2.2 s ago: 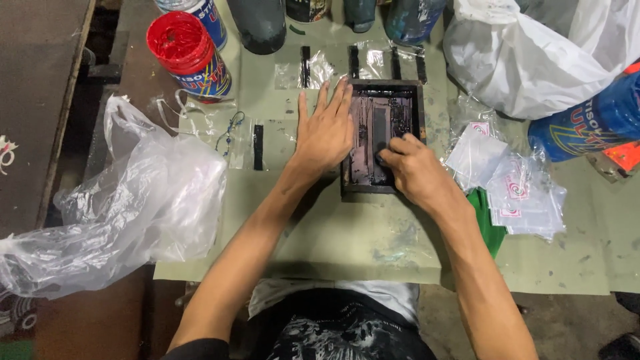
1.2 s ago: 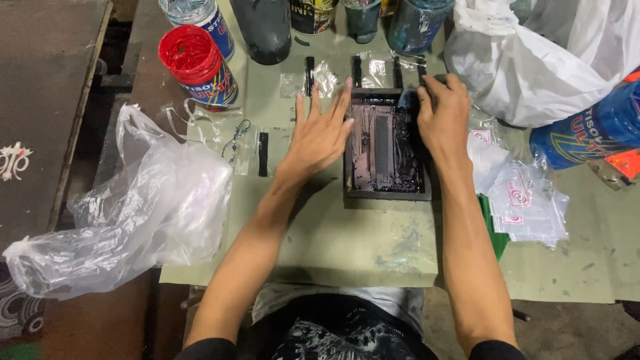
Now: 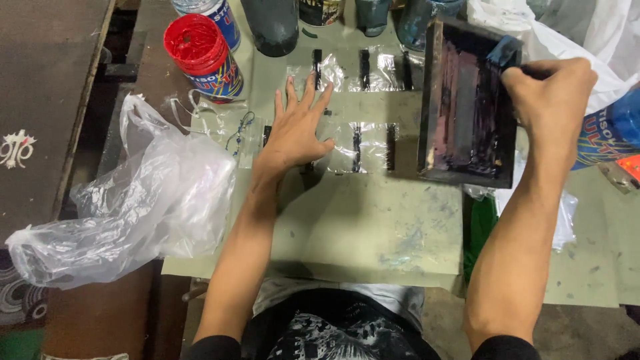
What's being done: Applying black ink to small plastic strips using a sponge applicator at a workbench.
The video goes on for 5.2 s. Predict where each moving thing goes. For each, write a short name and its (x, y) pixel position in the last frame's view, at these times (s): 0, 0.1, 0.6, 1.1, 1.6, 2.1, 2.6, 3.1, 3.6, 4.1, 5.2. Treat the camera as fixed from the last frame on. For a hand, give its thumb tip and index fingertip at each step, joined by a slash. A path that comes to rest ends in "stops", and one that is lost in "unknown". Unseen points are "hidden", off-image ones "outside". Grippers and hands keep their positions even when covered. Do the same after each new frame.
small wooden screen-printing frame: (470, 102) (473, 99) (419, 148) (359, 220) (353, 221) stops
small blue squeegee applicator: (503, 51) (507, 45) (431, 83) (322, 179) (305, 195) stops
clear plastic strip with four black bars: (335, 147) (336, 147) (335, 148) (327, 144) (325, 147) (326, 146) (361, 92) (378, 94) (351, 95) (353, 74) (356, 64)
left hand: (330, 142)/(330, 81) (328, 142)/(332, 82) (331, 132)/(335, 84) (300, 99)/(308, 72) (306, 108)/(312, 98) (302, 120)/(303, 116) (293, 38)/(295, 5) (349, 65)/(345, 24) (321, 72)/(327, 38) (301, 72)/(296, 39) (294, 56)/(284, 58)
right hand: (514, 76)/(531, 94) (523, 74)/(550, 91) (442, 99)/(442, 94) (341, 181)/(347, 174) (342, 140)/(334, 134) (341, 134)/(335, 114) (384, 72)/(377, 73) (394, 57)/(378, 51) (409, 85)/(394, 49) (429, 56)/(437, 35) (429, 58)/(452, 26)

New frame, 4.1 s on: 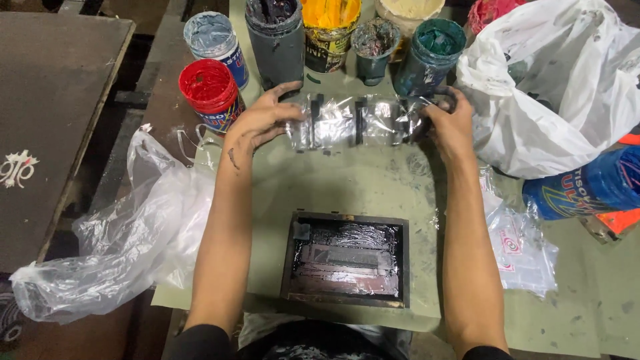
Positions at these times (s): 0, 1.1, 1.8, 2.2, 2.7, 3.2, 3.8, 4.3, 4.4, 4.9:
clear plastic strip with four black bars: (352, 122) (354, 113) (354, 114) (367, 120) stops
clear plastic strip: hidden hidden hidden hidden (496, 172) (500, 172) (486, 176) (453, 168) (435, 167) (370, 165)
left hand: (304, 116)/(301, 85) (298, 100)/(289, 101) (309, 97)/(294, 100) (416, 149)/(421, 141) (460, 199)/(458, 189) (499, 162)/(494, 168) (470, 144)/(473, 135) (429, 127)/(432, 115) (408, 120)/(406, 106) (318, 144)/(312, 123)
right hand: (422, 109)/(430, 91) (422, 110)/(443, 85) (426, 107)/(438, 96) (464, 123)/(465, 121) (556, 160)/(558, 159) (509, 176)/(516, 166) (510, 194)/(529, 181) (483, 218)/(497, 183) (477, 214)/(495, 175) (433, 177)/(442, 133)

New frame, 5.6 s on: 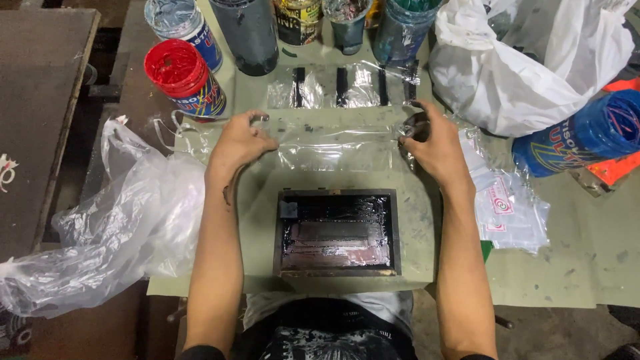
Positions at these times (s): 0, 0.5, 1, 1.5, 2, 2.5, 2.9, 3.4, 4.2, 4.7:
small wooden screen-printing frame: (337, 233) (337, 233) (337, 233) (337, 233) (338, 234) (354, 148) (351, 125) (342, 133) (350, 143) (286, 119)
small blue squeegee applicator: (289, 210) (289, 210) (289, 210) (289, 210) (289, 210) (347, 93) (368, 76) (361, 85) (379, 102) (436, 75)
left hand: (281, 147)/(268, 121) (275, 156)/(259, 123) (272, 156)/(258, 120) (271, 142)/(251, 118) (305, 73)/(313, 67) (248, 56)/(259, 55) (306, 110)/(300, 100) (310, 123)/(300, 108) (318, 130)/(312, 111) (247, 109)/(241, 94)
right hand: (403, 139)/(414, 103) (403, 144)/(412, 107) (406, 144)/(410, 113) (397, 141)/(394, 122) (332, 203)/(327, 193) (380, 126)/(382, 112) (387, 116)/(394, 110) (372, 115)/(385, 122) (381, 101)/(384, 93) (435, 77)/(435, 71)

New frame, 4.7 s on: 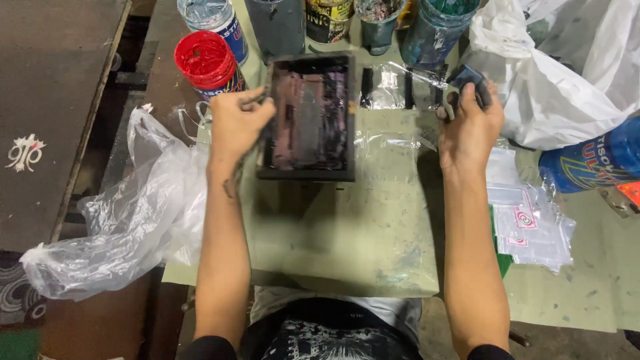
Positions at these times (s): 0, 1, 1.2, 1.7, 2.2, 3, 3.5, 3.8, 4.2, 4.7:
small wooden screen-printing frame: (309, 117) (273, 93) (290, 113) (292, 142) (287, 145) (307, 135) (287, 148) (282, 148) (280, 150) (274, 158)
small blue squeegee applicator: (467, 80) (336, 110) (348, 107) (345, 98) (335, 100) (364, 91) (333, 102) (330, 103) (323, 109) (290, 113)
left hand: (272, 104)/(267, 90) (232, 94)/(231, 81) (250, 105)/(245, 91) (257, 126)/(251, 112) (252, 128)/(250, 116) (273, 113)/(267, 104) (254, 128)/(248, 119) (249, 129)/(246, 120) (249, 124)/(242, 116) (269, 93)/(276, 85)
right hand: (467, 83)/(468, 76) (337, 109)/(343, 105) (346, 104)/(352, 100) (349, 100)/(351, 91) (338, 102)/(336, 95) (367, 92)/(371, 86) (337, 105)/(334, 98) (334, 105)/(332, 99) (325, 111)/(321, 105) (293, 117)/(290, 109)

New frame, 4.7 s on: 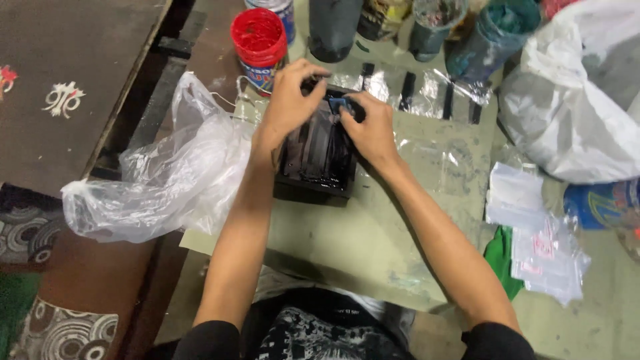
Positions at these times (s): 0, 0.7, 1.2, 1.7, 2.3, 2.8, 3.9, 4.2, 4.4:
small blue squeegee applicator: (339, 104) (336, 109) (338, 113) (329, 108) (326, 110) hidden hidden (338, 133) (380, 102)
left hand: (325, 80)/(333, 74) (300, 85)/(309, 74) (295, 85)/(304, 69) (303, 84)/(300, 66) (301, 85)/(301, 69) (304, 85)/(305, 71) (303, 85)/(303, 71) (304, 84)/(301, 72) (307, 88)/(301, 68)
right hand: (343, 108)/(341, 100) (338, 110)/(338, 103) (338, 123)/(337, 116) (333, 117)/(330, 108) (326, 117)/(327, 120) (326, 171)/(322, 173) (319, 167)/(317, 173) (341, 133)/(342, 130) (380, 99)/(376, 100)

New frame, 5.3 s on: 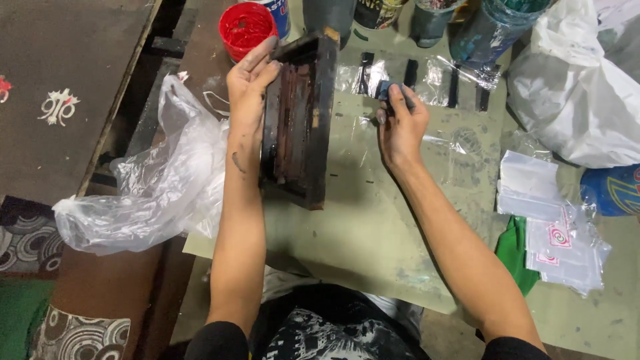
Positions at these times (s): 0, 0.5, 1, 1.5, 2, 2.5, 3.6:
small wooden screen-printing frame: (298, 120) (278, 107) (318, 116) (358, 137) (355, 132) stops
small blue squeegee applicator: (389, 92) (375, 102) (420, 85) (424, 90) (415, 86) (413, 83) (413, 74)
left hand: (280, 65)/(274, 39) (262, 56)/(250, 25) (298, 54)/(287, 22) (332, 79)/(332, 50) (332, 67)/(327, 52) (330, 66)/(330, 51) (338, 72)/(328, 54)
right hand: (392, 88)/(390, 92) (375, 100)/(368, 102) (432, 83)/(420, 83) (427, 86)/(423, 83) (420, 83)/(430, 79) (416, 79)/(416, 73) (418, 74)/(414, 66)

